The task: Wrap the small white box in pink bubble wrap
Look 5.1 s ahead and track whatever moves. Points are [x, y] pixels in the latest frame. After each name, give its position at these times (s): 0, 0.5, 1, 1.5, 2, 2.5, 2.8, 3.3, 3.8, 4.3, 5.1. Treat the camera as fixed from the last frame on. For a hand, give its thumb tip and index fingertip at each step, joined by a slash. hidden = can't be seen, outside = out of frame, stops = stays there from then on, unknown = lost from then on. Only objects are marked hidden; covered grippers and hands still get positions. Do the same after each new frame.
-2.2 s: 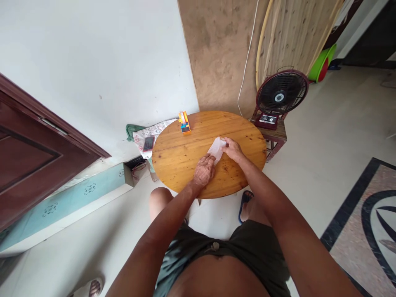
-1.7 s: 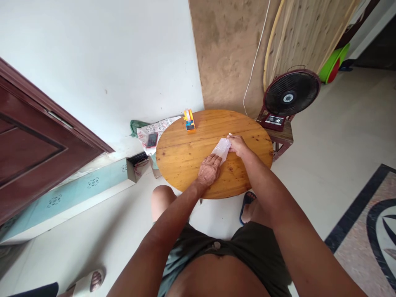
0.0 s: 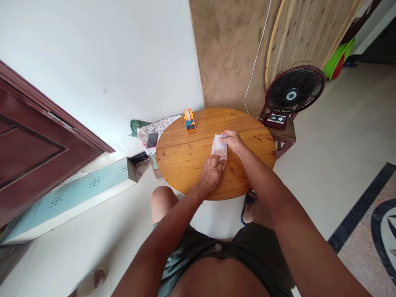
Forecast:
pink bubble wrap sheet: [219, 148] [217, 154] [215, 161] [215, 165] [216, 166] [217, 165] [216, 166] [215, 165] [216, 163] stops
left hand: [221, 169]/[225, 159] [221, 171]/[225, 163] [220, 175]/[223, 165] [208, 170]/[204, 156] [206, 170]/[204, 161] [215, 171]/[218, 168] [214, 169]/[214, 168] [217, 168]/[218, 161] [219, 168]/[218, 154] stops
right hand: [219, 139]/[220, 137] [218, 149]/[216, 147] [217, 160]/[215, 162] [218, 165]/[214, 167] [219, 164]/[215, 164] [219, 162]/[216, 162] [220, 164]/[216, 165] [218, 165]/[215, 166] [220, 162]/[216, 163] [220, 165]/[214, 161] [220, 165]/[216, 162]

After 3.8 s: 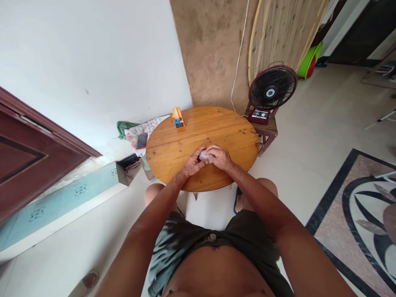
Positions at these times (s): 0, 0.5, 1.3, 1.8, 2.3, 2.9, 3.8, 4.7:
right hand: [209, 154]/[205, 156] [209, 157]/[203, 154] [209, 158]/[206, 155] [210, 158]/[205, 155] [209, 159]/[209, 144] [210, 160]/[207, 146] stops

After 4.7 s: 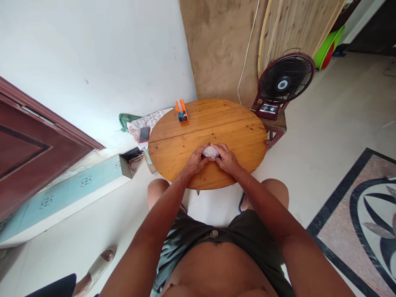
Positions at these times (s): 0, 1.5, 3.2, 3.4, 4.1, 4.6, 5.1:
pink bubble wrap sheet: [210, 152] [209, 157] [207, 145] stops
left hand: [211, 157]/[208, 145] [210, 162]/[209, 151] [202, 136]/[200, 139] [198, 136]/[195, 139] [190, 148]/[189, 148] [189, 148]/[188, 146] [195, 145]/[195, 142]
right hand: [217, 157]/[211, 145] [213, 149]/[213, 150] [213, 151]/[214, 140] [218, 148]/[217, 141] [222, 143]/[222, 144] [218, 139]/[220, 139] [217, 134]/[217, 137]

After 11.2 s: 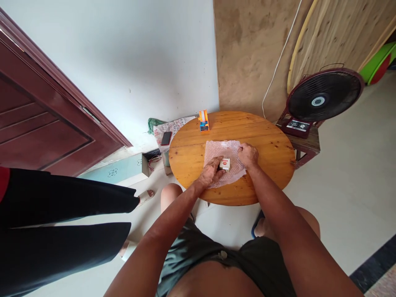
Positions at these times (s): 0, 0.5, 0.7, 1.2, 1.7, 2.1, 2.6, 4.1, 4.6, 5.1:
right hand: [240, 148]/[240, 147] [241, 148]/[240, 147] [241, 148]/[240, 147] [242, 148]/[241, 147] [242, 148]/[241, 147] [243, 151]/[246, 145] [232, 165]/[228, 165] [228, 171]/[224, 158] stops

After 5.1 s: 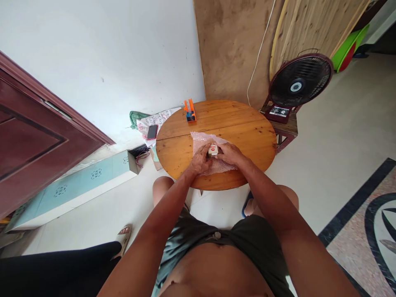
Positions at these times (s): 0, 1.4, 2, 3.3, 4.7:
pink bubble wrap sheet: [212, 153] [212, 156] [210, 158] [209, 149] [209, 145]
left hand: [209, 161]/[211, 143] [210, 157]/[211, 153] [212, 156]/[211, 155] [215, 149]/[212, 154] [220, 171]/[220, 155]
right hand: [216, 157]/[213, 144] [220, 169]/[216, 166] [221, 168]/[217, 168] [220, 159]/[216, 159] [218, 145]/[221, 148]

